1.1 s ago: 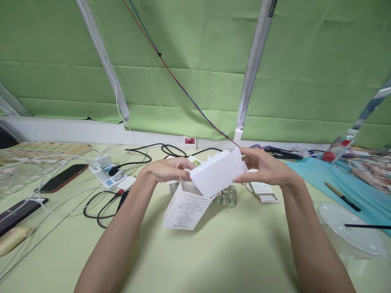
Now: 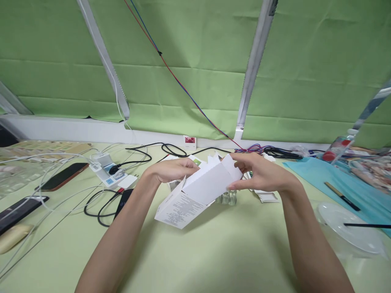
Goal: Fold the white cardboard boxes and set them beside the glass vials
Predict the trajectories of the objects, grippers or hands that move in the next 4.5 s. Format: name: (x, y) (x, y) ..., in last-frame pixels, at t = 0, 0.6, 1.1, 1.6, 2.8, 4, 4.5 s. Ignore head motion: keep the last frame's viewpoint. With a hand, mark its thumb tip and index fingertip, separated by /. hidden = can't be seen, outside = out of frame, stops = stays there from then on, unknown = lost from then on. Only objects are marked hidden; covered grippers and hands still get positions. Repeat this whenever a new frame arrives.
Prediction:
white printed carton with green picture: (181, 205) (180, 203) (180, 203) (182, 198) (191, 168) (200, 162) (201, 161)
plain white cardboard insert: (212, 181) (211, 181) (211, 181) (211, 178) (219, 157) (213, 158) (211, 158)
left hand: (206, 177)/(200, 187) (203, 181)/(194, 185) (207, 179)/(194, 184) (212, 167)/(197, 179) (204, 150)/(205, 144) (200, 172)/(199, 170) (202, 171)/(201, 170)
right hand: (228, 190)/(225, 174) (228, 190)/(225, 174) (226, 190)/(222, 174) (225, 187)/(220, 171) (232, 167)/(226, 152) (229, 161)/(216, 151) (227, 160)/(213, 153)

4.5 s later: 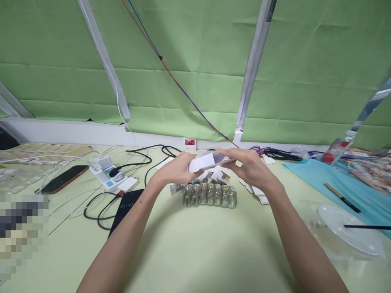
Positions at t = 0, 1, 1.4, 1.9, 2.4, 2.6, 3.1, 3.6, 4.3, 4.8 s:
left hand: (202, 173)/(200, 172) (199, 166)/(213, 155) (198, 167)/(214, 153) (200, 166)/(213, 158) (200, 166)/(210, 161) (200, 166)/(211, 160) (202, 165)/(213, 156) (203, 165)/(212, 155) (206, 165)/(212, 161) (205, 165)/(214, 157)
right hand: (227, 162)/(212, 155) (215, 164)/(213, 147) (217, 159)/(214, 147) (215, 161)/(218, 147) (215, 160)/(222, 152) (214, 161)/(221, 151) (212, 163)/(218, 153) (213, 162)/(217, 153) (212, 163)/(212, 158) (210, 165)/(211, 158)

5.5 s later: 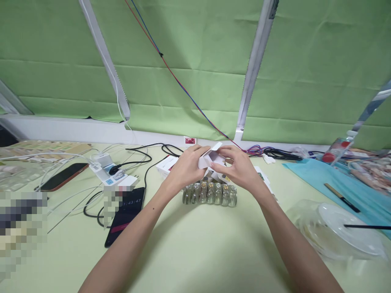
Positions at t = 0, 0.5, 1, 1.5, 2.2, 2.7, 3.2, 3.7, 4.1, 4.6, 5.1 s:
left hand: (204, 163)/(217, 153) (201, 161)/(212, 152) (200, 161)/(213, 148) (200, 160)/(214, 144) (198, 162)/(215, 150) (199, 163)/(213, 154) (199, 163)/(213, 152) (200, 164)/(213, 154) (200, 165)/(214, 154) (203, 162)/(210, 153) (215, 163)/(213, 152)
right hand: (210, 164)/(210, 155) (210, 164)/(208, 145) (208, 165)/(205, 146) (207, 166)/(206, 143) (206, 168)/(205, 145) (206, 168)/(205, 148) (205, 168)/(205, 148) (207, 168)/(205, 149) (208, 169)/(204, 153) (208, 169)/(210, 143) (217, 163)/(217, 145)

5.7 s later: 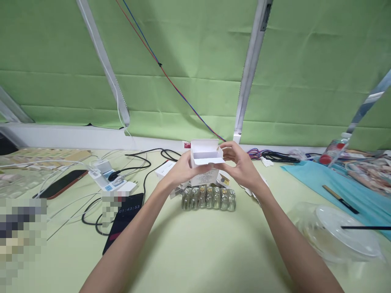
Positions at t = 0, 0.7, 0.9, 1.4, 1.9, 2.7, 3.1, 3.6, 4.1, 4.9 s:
left hand: (214, 167)/(212, 155) (207, 160)/(204, 151) (206, 160)/(205, 152) (207, 161)/(204, 155) (207, 160)/(201, 147) (208, 159)/(194, 147) (207, 159)/(202, 149) (208, 160)/(198, 152) (197, 152)/(190, 150) (195, 167)/(199, 154)
right hand: (213, 165)/(218, 151) (214, 163)/(221, 149) (214, 162)/(220, 150) (213, 164)/(221, 151) (213, 163)/(224, 148) (214, 161)/(223, 148) (214, 161)/(218, 146) (214, 161)/(223, 147) (214, 160)/(223, 141) (213, 163)/(219, 144)

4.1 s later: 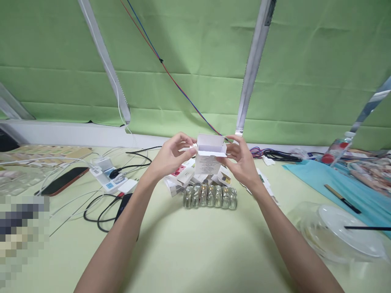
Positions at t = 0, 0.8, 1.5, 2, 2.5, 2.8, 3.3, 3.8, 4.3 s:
white printed carton with green picture: (210, 156) (205, 155) (179, 162) (176, 163) (180, 164) (180, 166) (180, 167) (181, 167) (184, 167)
left hand: (199, 151)/(192, 148) (197, 165)/(201, 152) (171, 163)/(176, 159) (170, 166)/(172, 159) (165, 171)/(170, 162) (163, 172)/(171, 165) (163, 175)/(171, 167) (162, 175)/(173, 164) (169, 175)/(186, 157)
right hand: (216, 158)/(226, 139) (215, 161)/(221, 142) (208, 169)/(210, 152) (200, 181)/(197, 167) (198, 184)/(194, 166) (198, 185)/(193, 167) (199, 183)/(195, 167) (202, 181)/(198, 168) (206, 176)/(201, 166)

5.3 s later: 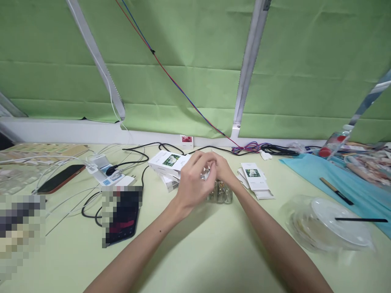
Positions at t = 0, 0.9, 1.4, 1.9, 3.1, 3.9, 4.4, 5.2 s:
left hand: (211, 163)/(216, 165) (157, 167)/(158, 161) (154, 168)/(162, 163) (150, 166)/(159, 159) (138, 158)/(151, 159) (202, 183)/(207, 182) (203, 190)/(209, 188) (206, 192)/(211, 192)

